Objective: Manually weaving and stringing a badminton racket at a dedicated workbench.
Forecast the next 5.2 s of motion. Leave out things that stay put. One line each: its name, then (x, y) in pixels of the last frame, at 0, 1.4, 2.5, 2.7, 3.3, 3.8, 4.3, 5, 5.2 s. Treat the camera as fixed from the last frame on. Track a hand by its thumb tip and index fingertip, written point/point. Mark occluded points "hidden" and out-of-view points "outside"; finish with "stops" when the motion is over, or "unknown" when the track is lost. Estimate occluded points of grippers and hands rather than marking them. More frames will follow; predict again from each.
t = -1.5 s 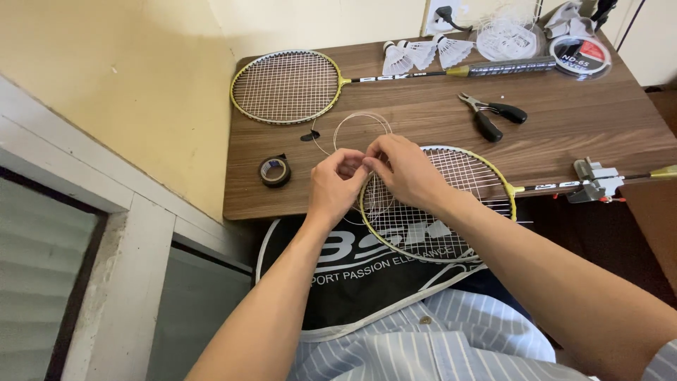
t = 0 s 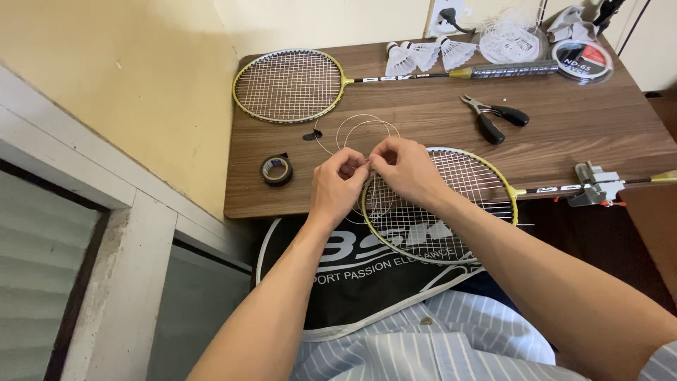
loose white badminton string: (364, 142) (363, 145) (367, 149) (367, 148) (369, 148) (364, 154) (384, 129) (365, 149) (359, 145)
left hand: (367, 165)/(364, 166) (371, 172)/(368, 167) (373, 173)/(372, 167) (372, 174)/(371, 170) (374, 175)/(371, 172) (369, 165)/(365, 160) (349, 166)/(348, 163) (358, 140)/(367, 145) (322, 118)/(328, 130)
right hand: (374, 159)/(376, 159) (371, 165)/(377, 161) (386, 157)/(389, 157) (380, 155)/(383, 150) (407, 115)/(398, 124) (377, 164)/(376, 158) (429, 87)/(422, 96) (373, 135)/(377, 136) (382, 147)/(383, 149)

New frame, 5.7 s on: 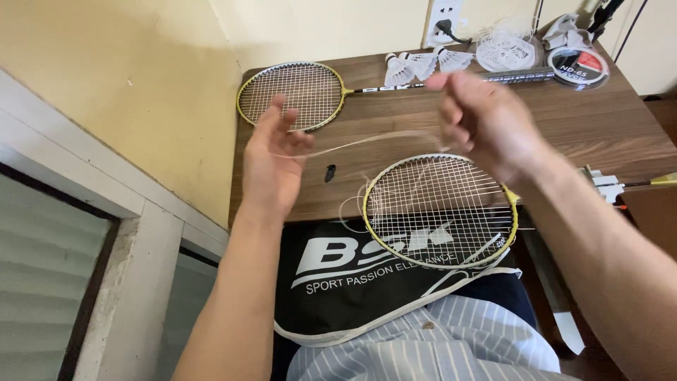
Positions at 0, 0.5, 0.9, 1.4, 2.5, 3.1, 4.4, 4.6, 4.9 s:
loose white badminton string: (365, 143) (357, 133) (345, 156) (359, 186) (372, 148) (371, 148) (328, 153) (333, 150) (315, 132)
left hand: (269, 110)/(276, 97) (403, 138)/(405, 153) (308, 147)/(311, 144) (366, 135)/(370, 137) (322, 127)/(322, 126) (276, 129)/(278, 133) (245, 144)/(247, 143) (261, 134)/(257, 134) (250, 117)/(247, 115)
right hand: (458, 73)/(429, 91) (396, 62)/(372, 82) (399, 95)/(382, 113) (365, 139)/(362, 149) (407, 137)/(403, 148) (441, 119)/(432, 135) unknown

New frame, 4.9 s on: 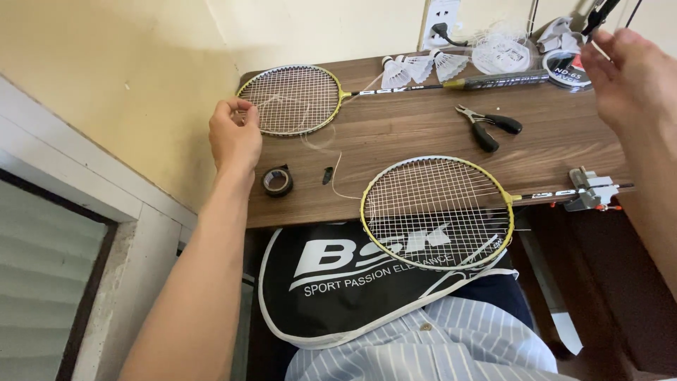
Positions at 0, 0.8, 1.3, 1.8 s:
loose white badminton string: (317, 127) (305, 136) (307, 134) (313, 146)
left hand: (252, 110)/(249, 109) (244, 117)/(242, 117) (237, 93)/(232, 94) (272, 141)/(268, 117)
right hand: (622, 35)/(611, 35) (434, 83)/(432, 66) (359, 182)/(359, 166) (373, 174)/(379, 174)

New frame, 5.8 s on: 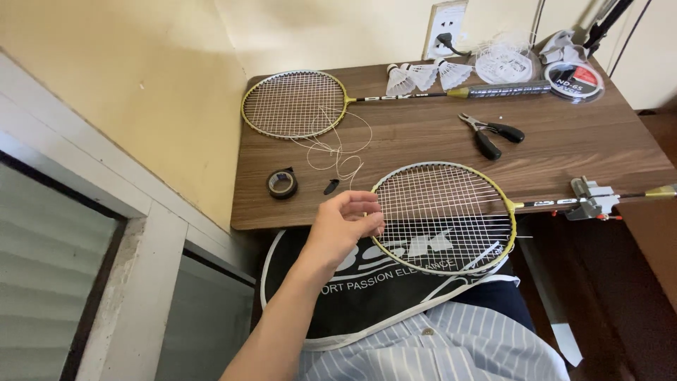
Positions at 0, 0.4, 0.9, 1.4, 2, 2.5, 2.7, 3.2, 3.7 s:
loose white badminton string: (338, 155) (344, 157) (340, 172) (341, 182) (332, 184) (356, 183) (359, 187) (358, 185) (376, 226)
left hand: (379, 217)/(377, 198) (393, 226)/(390, 216) (404, 270)/(406, 263) (397, 251)/(402, 240) (395, 195)/(398, 186) (452, 300)/(459, 303) (440, 275)/(452, 271) (393, 203)/(409, 203) (493, 314)/(501, 333)
right hand: (642, 26)/(612, 35) (446, 199)/(434, 208) (396, 221)/(398, 225) (404, 216)/(398, 219) (436, 241)/(421, 258) (437, 226)/(427, 237) (486, 261)/(470, 268) outside (442, 223)/(428, 245)

